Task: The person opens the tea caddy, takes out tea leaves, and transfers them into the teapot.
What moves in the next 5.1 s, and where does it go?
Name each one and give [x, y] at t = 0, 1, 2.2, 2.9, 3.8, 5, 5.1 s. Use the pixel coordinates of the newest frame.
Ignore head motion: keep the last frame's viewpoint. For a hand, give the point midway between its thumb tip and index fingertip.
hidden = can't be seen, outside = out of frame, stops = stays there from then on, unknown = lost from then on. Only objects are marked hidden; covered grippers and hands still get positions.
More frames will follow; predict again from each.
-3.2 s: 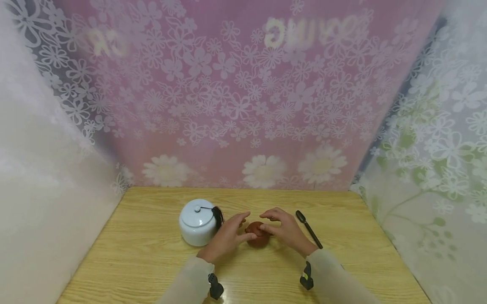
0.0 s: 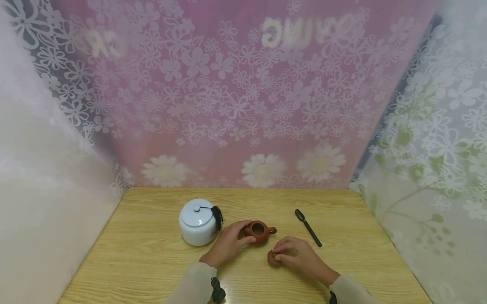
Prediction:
left hand: [259, 228] [259, 227] [236, 197] [208, 201] [200, 212] stops
right hand: [278, 254] [279, 248] [253, 205] [227, 197] [201, 204] [198, 209] [198, 209]

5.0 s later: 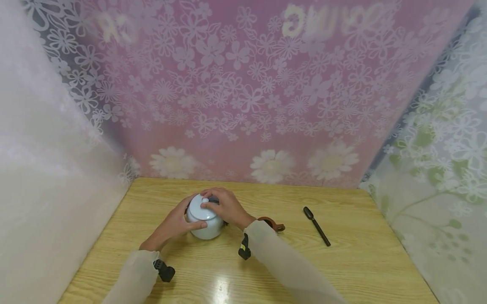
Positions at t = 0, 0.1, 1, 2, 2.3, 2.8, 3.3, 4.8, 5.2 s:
white tea caddy lid with dark tassel: [204, 206] [204, 206] [204, 206] [205, 206] [204, 205] [204, 205] [204, 204] [207, 206] [212, 215]
right hand: [207, 203] [207, 203] [206, 201] [206, 201] [206, 201] [206, 202] [208, 197] [210, 202] [214, 212]

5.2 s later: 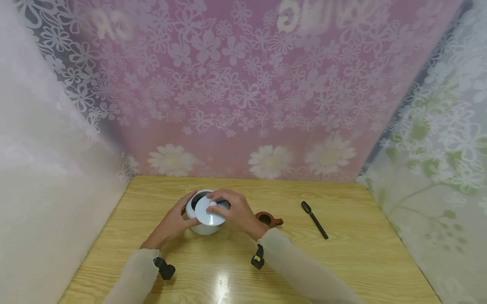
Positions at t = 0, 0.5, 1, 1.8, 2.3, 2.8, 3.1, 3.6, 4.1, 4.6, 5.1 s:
white tea caddy lid with dark tassel: [211, 210] [217, 233] [220, 249] [220, 263] stops
right hand: [213, 207] [219, 230] [222, 246] [222, 258] [221, 255] [244, 228] [266, 217] [297, 215] [315, 217] [322, 221] [327, 221]

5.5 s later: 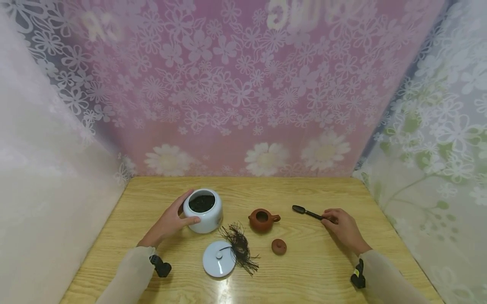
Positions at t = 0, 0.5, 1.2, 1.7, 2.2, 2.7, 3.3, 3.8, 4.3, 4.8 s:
dark wooden tea scoop: [314, 215] [314, 210] [314, 203] [306, 191] [285, 185] [256, 183] [226, 186] [218, 190] [215, 193] [214, 193]
right hand: [326, 219] [326, 209] [328, 203] [322, 190] [302, 183] [274, 180] [240, 181] [228, 187] [220, 192] [219, 195]

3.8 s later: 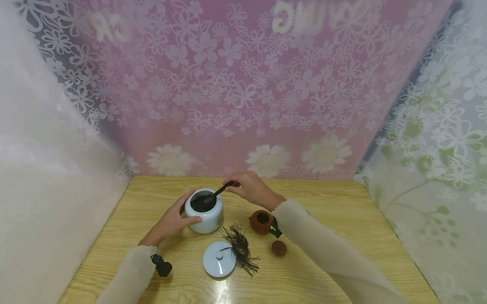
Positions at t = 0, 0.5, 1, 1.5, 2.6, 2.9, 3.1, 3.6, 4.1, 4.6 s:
dark wooden tea scoop: [221, 190] [218, 192] [217, 193] [218, 193] [225, 193] [229, 189] [237, 189] [261, 191] [280, 200] [284, 207]
right hand: [229, 188] [222, 193] [220, 196] [221, 195] [237, 188] [244, 186] [252, 185] [277, 188] [296, 196] [299, 203]

